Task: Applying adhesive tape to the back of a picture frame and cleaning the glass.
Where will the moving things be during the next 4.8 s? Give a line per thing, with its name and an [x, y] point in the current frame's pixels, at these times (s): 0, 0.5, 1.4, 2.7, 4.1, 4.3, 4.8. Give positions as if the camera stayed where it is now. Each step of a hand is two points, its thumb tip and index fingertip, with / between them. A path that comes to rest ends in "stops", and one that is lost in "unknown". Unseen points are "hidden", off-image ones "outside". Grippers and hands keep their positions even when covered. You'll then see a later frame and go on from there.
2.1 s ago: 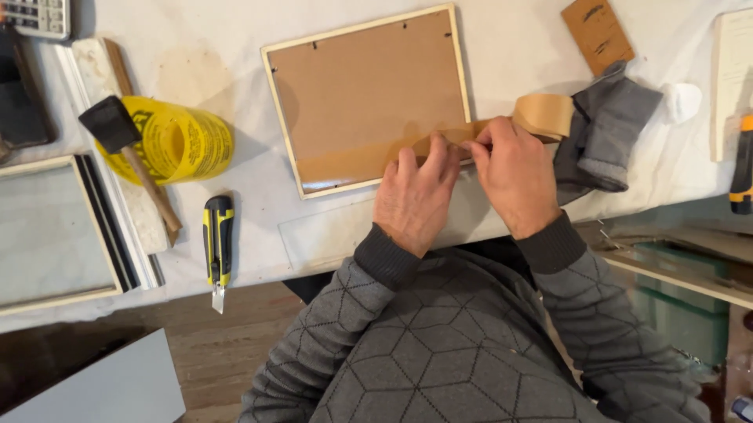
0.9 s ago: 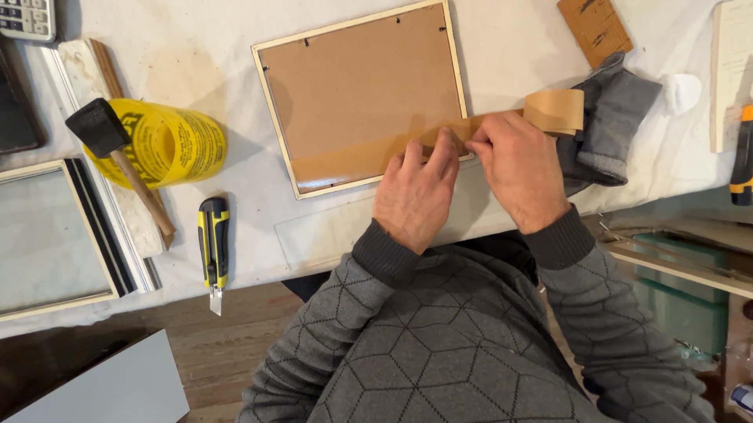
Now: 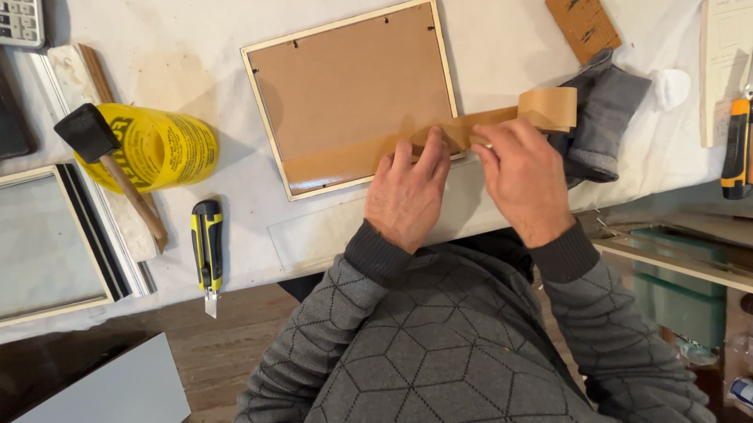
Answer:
strip of brown paper tape: [362, 155] [365, 155] [362, 156] [356, 159] [534, 205] [533, 203] [545, 186]
left hand: [434, 180]/[439, 144] [433, 180]/[441, 143] [430, 180]/[437, 148] [431, 176]/[438, 144] [547, 183]/[558, 153] [548, 179]/[559, 152] [584, 147]/[587, 99]
right hand: [474, 151]/[482, 139] [465, 138]/[475, 136] [458, 119]/[469, 123] [471, 160]/[480, 133] [561, 180]/[581, 154] [562, 173]/[580, 158] [594, 130]/[611, 115]

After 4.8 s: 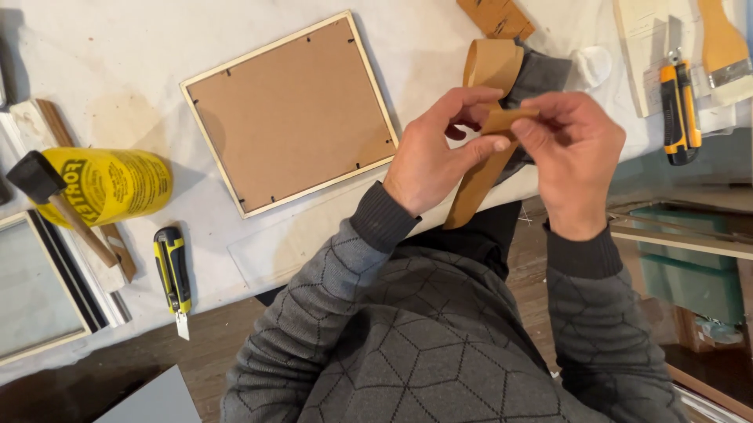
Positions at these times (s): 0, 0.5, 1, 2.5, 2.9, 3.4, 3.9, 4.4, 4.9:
strip of brown paper tape: [476, 182] [496, 158] [496, 158] [491, 170] [503, 161] [493, 171] [452, 229] [479, 191] [460, 185]
left hand: [502, 141]/[496, 96] [509, 128]/[495, 84] [509, 125]/[499, 95] [519, 112]/[512, 108] [515, 124]/[511, 120] [508, 132]/[509, 119] [494, 152]/[493, 140] [495, 148]/[502, 138] [476, 133]/[474, 127]
right hand: [512, 123]/[527, 106] [549, 102]/[561, 79] [548, 103]/[562, 81] [533, 117]/[536, 115] [551, 128]/[553, 126] [533, 136]/[537, 134] [516, 155]/[517, 147] [525, 149]/[529, 147] [637, 128]/[644, 124]

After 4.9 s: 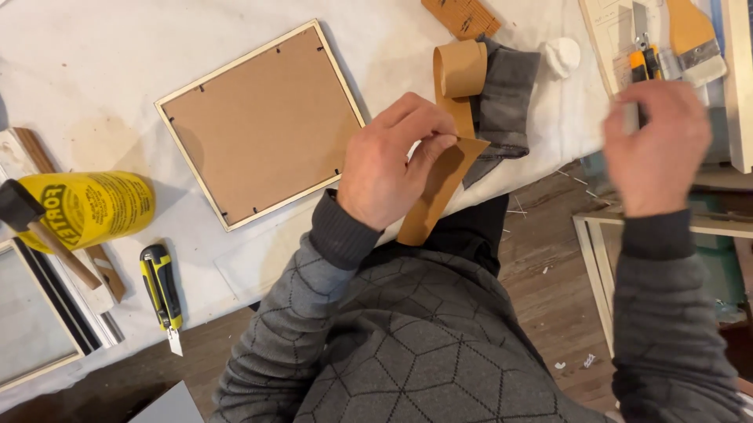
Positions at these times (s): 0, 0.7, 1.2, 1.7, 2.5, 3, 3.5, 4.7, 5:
strip of brown paper tape: [438, 190] [433, 189] [455, 183] [452, 190] [449, 187] [440, 209] [418, 204] [346, 220] [352, 218]
orange and black utility knife: [644, 65] [574, 164] [568, 150] [568, 149] [569, 155] [729, 103] [633, 83] [626, 96] [626, 96]
left hand: [449, 137]/[446, 132] [445, 132]/[437, 107] [472, 139]/[461, 85] [476, 139]/[452, 71] [477, 154]/[449, 69] [467, 171]/[459, 108] [424, 156]/[419, 149] [271, 230]/[264, 226] [272, 242]/[266, 241]
right hand: [618, 117]/[623, 113] [578, 184]/[582, 164] [577, 173]/[577, 154] [573, 172]/[573, 151] [575, 172]/[575, 155] [731, 140]/[703, 150] [609, 107]/[642, 83] unknown

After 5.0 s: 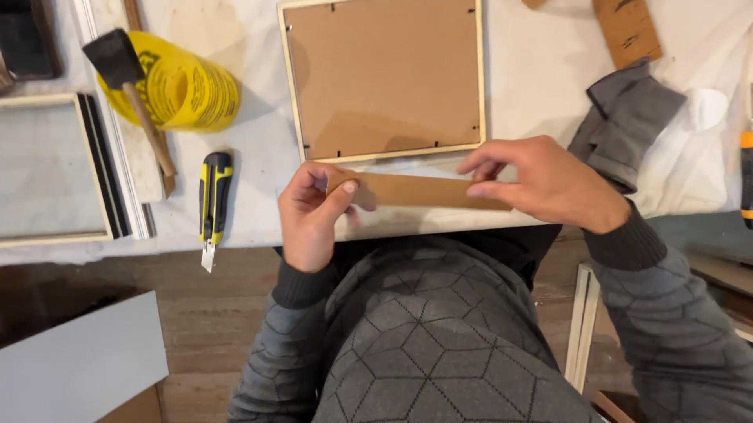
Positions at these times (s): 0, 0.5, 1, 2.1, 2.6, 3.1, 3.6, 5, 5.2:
strip of brown paper tape: [421, 192] [398, 194] [385, 197] stops
yellow and black utility knife: [214, 202] [214, 202] [214, 202] [214, 202] [214, 202] [214, 202] [214, 202] [232, 236] [236, 234]
foam brush with wooden handle: [133, 99] [133, 99] [133, 99] [133, 99] [134, 99] [135, 99] hidden [377, 206] [358, 209]
left hand: [346, 185]/[340, 182] [325, 209]/[311, 211] [320, 239]/[291, 186] [320, 248]/[291, 193] [316, 249]/[285, 194] [314, 250]/[284, 196] [311, 247]/[291, 199] [258, 225]/[220, 209] [263, 224]/[228, 207]
right hand: [471, 198]/[460, 172] [452, 182]/[469, 159] [487, 202]/[510, 134] [364, 190]/[352, 161] [119, 170]/[94, 164] [135, 116]/[144, 101] unknown

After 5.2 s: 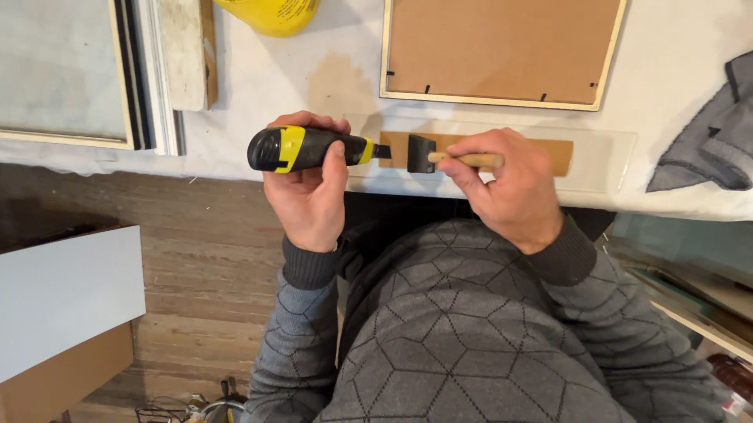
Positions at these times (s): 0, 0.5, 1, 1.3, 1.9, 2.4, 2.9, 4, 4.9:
yellow and black utility knife: [315, 150] [313, 149] [315, 148] [312, 148] [316, 149] [318, 148] [314, 152] [551, 250] [548, 243]
foam brush with wooden handle: [453, 157] [642, 180] [521, 153] [597, 155] [634, 171] [654, 178] [632, 191] [354, 127] [384, 147]
left hand: [342, 148]/[311, 118] [342, 148]/[316, 118] [341, 147]/[315, 117] [340, 147]/[316, 117] [340, 150]/[319, 118] [341, 148]/[320, 117] [340, 153]/[316, 122] [542, 268]/[569, 261] [541, 267]/[565, 258]
right hand: [447, 164]/[464, 151] [644, 180]/[655, 178] [538, 160]/[536, 146] [608, 164]/[609, 149] [646, 187]/[645, 177] [661, 179]/[658, 177] [646, 199]/[643, 187] [354, 159]/[362, 126] [366, 183]/[371, 150]

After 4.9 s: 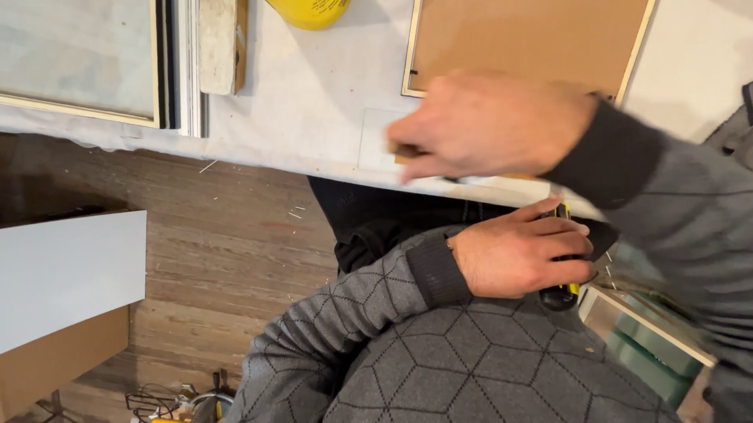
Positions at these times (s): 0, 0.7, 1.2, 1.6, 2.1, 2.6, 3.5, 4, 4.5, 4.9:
yellow and black utility knife: [562, 257] [566, 257] [567, 261] [522, 294] [331, 187] [270, 116] [315, 98] [308, 93] [308, 84] [312, 85]
foam brush with wooden handle: [409, 150] [407, 138] [378, 125] [448, 85] [526, 159] [500, 179] [391, 71] outside stops
left hand: [553, 281]/[578, 274] [554, 278]/[583, 274] [553, 279]/[585, 274] [511, 317]/[537, 303] [366, 191]/[353, 173] [284, 116]/[234, 65] [321, 125]/[321, 90] [326, 116]/[300, 74] [324, 115]/[296, 75] [321, 119]/[298, 71]
right hand: [395, 183]/[400, 151] [397, 167]/[400, 139] [372, 155]/[381, 129] [462, 112]/[455, 90] [551, 180]/[535, 164] [534, 195]/[519, 186] [455, 32]/outside [345, 53]/outside [660, 212]/[635, 195] [636, 212]/[609, 200]

